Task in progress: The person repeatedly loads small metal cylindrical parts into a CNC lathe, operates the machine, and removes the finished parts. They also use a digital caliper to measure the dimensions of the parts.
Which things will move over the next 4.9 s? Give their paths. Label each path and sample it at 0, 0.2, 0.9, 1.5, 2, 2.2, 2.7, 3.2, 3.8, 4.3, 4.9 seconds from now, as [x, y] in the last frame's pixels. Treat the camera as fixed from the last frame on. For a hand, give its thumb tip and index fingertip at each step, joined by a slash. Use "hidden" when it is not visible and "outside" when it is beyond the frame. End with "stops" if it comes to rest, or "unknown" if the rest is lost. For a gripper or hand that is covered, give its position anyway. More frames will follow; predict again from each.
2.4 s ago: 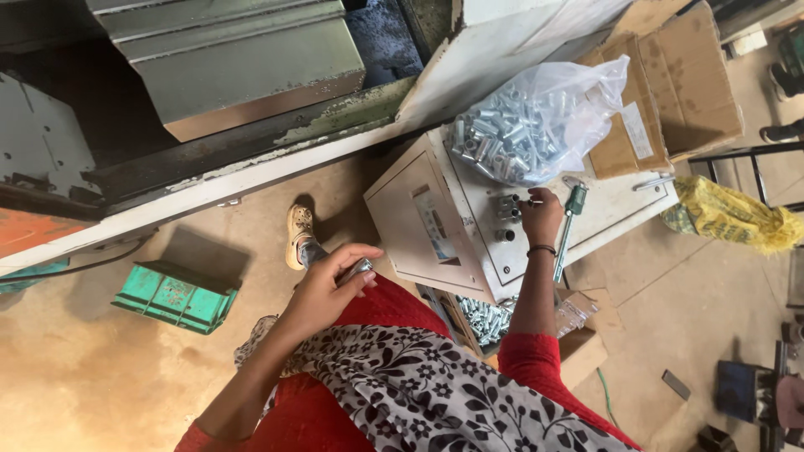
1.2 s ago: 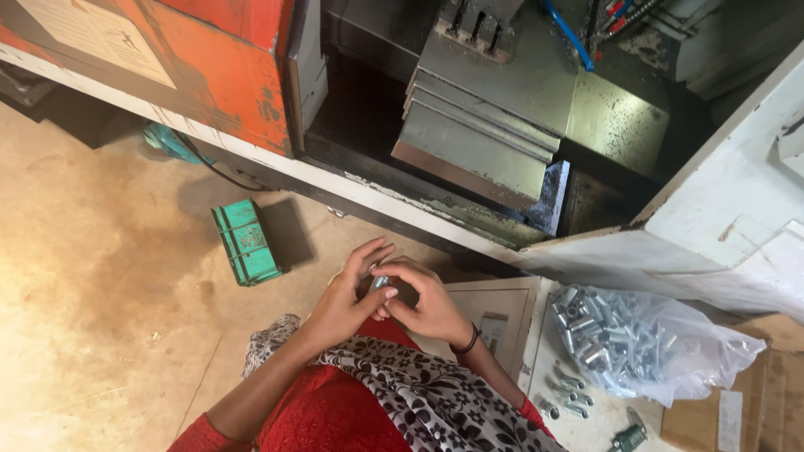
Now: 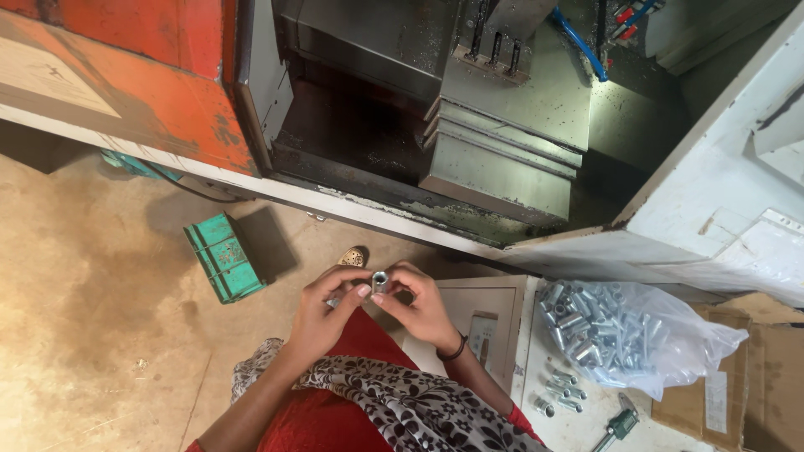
small silver metal cylinder: [379, 282] [401, 260] [400, 4] outside outside outside outside outside outside hidden hidden
small silver metal cylinder: hidden hidden outside outside outside outside hidden hidden hidden outside [508, 221]
left hand: [365, 289]/[368, 274] [359, 264]/[364, 261] [467, 55]/[456, 37] [430, 91]/[433, 61] [425, 78]/[432, 57] [423, 80]/[435, 60] [424, 85]/[432, 66] [422, 85]/[430, 65] [466, 113]/[449, 99] [372, 232]/[369, 231] [406, 255]/[405, 216]
right hand: [375, 299]/[377, 288] [399, 274]/[400, 256] [400, 20]/[406, 8] outside outside outside outside outside [460, 53]/[469, 26] outside [518, 215]/[507, 205]

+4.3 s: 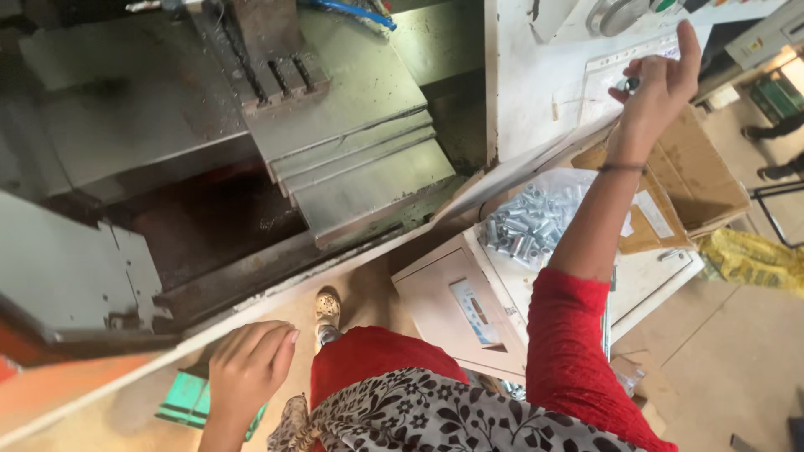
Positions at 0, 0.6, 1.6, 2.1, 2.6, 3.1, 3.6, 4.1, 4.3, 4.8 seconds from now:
small silver metal cylinder: [632, 85] [395, 248] [255, 347] [199, 382] [233, 358] [233, 416] [192, 434] [188, 433] [164, 435] outside
green digital caliper: hidden [582, 298] [586, 296] [614, 288] [530, 291] [372, 295] [334, 370] [324, 379] [324, 380] [315, 379]
left hand: [290, 331]/[287, 331] [333, 332]/[306, 301] [266, 345]/[255, 329] [223, 363]/[205, 353] [237, 343]/[248, 329] [282, 378]/[274, 357] [258, 390]/[260, 370] [245, 382]/[242, 365] [224, 388]/[225, 377] [273, 390]/[283, 383]
right hand: [653, 63]/[685, 24] [411, 221]/[398, 216] [581, 304]/[588, 308] [606, 288]/[631, 299] [746, 252]/[728, 259] [386, 315]/[383, 296] [346, 385]/[362, 347] [339, 398]/[350, 348] [342, 404]/[353, 348] [334, 397]/[348, 347]

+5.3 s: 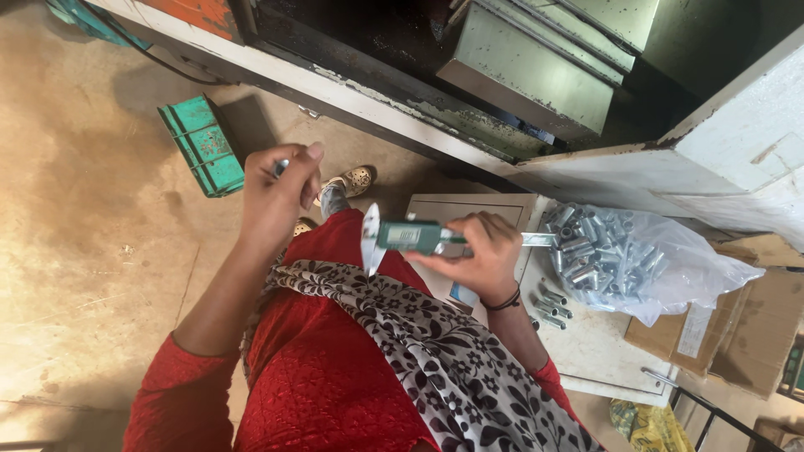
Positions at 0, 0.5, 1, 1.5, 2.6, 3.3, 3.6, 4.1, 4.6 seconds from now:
small silver metal cylinder: [281, 167] [337, 199] [336, 185] [322, 188] [352, 187] [354, 189] [357, 188] stops
green digital caliper: [421, 236] [421, 234] [410, 248] [420, 221] [407, 235] stops
left hand: [322, 152]/[321, 180] [371, 207]/[382, 217] [338, 143]/[337, 178] [314, 165]/[322, 163] [345, 200]/[374, 188] [348, 204]/[380, 200] [351, 205]/[382, 202] [344, 183]/[356, 140] [352, 180]/[366, 155]
right hand: [410, 254]/[453, 235] [407, 251]/[445, 230] [403, 260]/[438, 239] [406, 248]/[452, 222] [398, 259]/[433, 232] [400, 253]/[425, 212] [402, 253]/[423, 214] stops

